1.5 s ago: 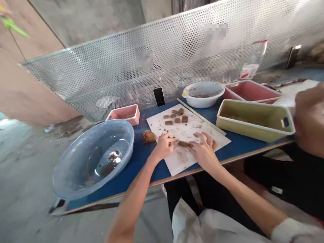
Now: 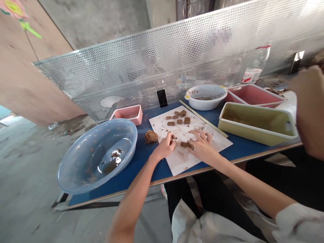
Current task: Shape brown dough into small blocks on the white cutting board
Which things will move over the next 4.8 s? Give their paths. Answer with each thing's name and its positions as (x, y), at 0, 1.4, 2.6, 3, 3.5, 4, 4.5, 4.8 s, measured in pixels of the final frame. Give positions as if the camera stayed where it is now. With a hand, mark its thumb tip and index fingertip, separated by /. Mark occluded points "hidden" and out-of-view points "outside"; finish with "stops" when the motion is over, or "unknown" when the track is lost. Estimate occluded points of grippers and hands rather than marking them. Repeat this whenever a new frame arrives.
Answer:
brown dough log: (186, 145) (184, 143) (182, 132) stops
left hand: (174, 142)/(175, 140) (174, 146)/(176, 142) (173, 146)/(176, 142) (171, 137)/(173, 135) (169, 130)/(172, 128) (171, 130)/(174, 128) stops
right hand: (188, 145)/(190, 146) (184, 143)/(184, 143) (181, 133)/(182, 132) (187, 131)/(184, 130) (185, 135)/(181, 133) (183, 137)/(178, 133) (183, 135)/(179, 133) (185, 134)/(181, 133)

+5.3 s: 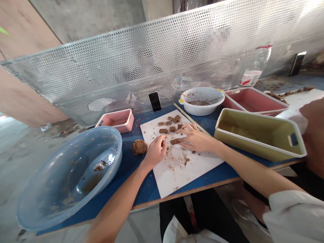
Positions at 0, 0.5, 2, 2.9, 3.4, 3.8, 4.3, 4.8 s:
right hand: (180, 144)/(178, 144) (179, 144)/(179, 143) (179, 145)/(177, 144) (179, 145)/(175, 144) (179, 143)/(180, 145) (181, 139)/(185, 143) (182, 142)/(184, 145) (185, 144)/(183, 146)

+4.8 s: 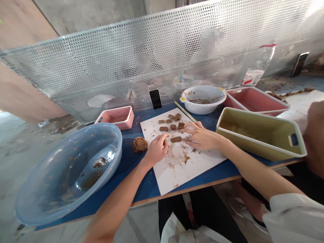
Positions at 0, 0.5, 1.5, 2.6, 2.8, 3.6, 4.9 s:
left hand: (165, 141)/(170, 136) (165, 141)/(170, 136) (166, 142)/(170, 137) (167, 145)/(168, 142) (170, 148)/(172, 146) (170, 148)/(173, 147) (166, 143)/(168, 138)
right hand: (185, 143)/(184, 144) (184, 144)/(179, 140) (182, 141)/(179, 137) (181, 141)/(178, 136) (183, 146)/(180, 140) (183, 147)/(181, 143) (179, 144)/(176, 143)

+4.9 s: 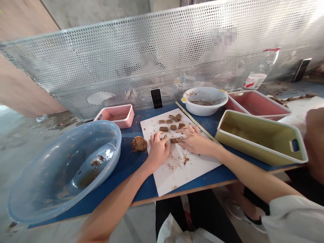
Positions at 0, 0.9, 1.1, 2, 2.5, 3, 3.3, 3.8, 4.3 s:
left hand: (165, 144)/(168, 139) (165, 143)/(168, 138) (165, 143)/(168, 138) (166, 143)/(168, 138) (165, 143)/(168, 138) (165, 143)/(168, 138) (165, 144)/(168, 138) (174, 144)/(172, 139) (175, 142)/(173, 141)

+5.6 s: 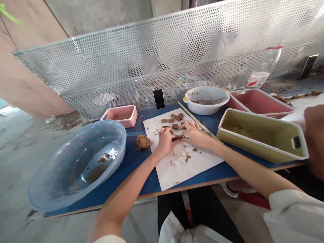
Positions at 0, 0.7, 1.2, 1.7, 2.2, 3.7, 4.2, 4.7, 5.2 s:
left hand: (180, 139)/(178, 140) (165, 135)/(169, 132) (164, 135)/(168, 132) stops
right hand: (181, 139)/(181, 139) (178, 140)/(177, 139) (175, 140)/(174, 139) (173, 140)/(173, 141) (173, 140)/(173, 141) (177, 144)/(174, 143) stops

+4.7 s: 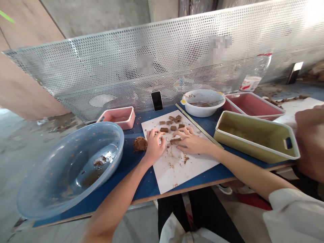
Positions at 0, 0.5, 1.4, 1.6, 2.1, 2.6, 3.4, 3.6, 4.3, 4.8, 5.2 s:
left hand: (161, 137)/(166, 135) (161, 137)/(166, 135) (162, 138)/(166, 136) (163, 138)/(167, 136) (164, 145)/(170, 146) (162, 144)/(170, 143) (162, 144)/(169, 143) stops

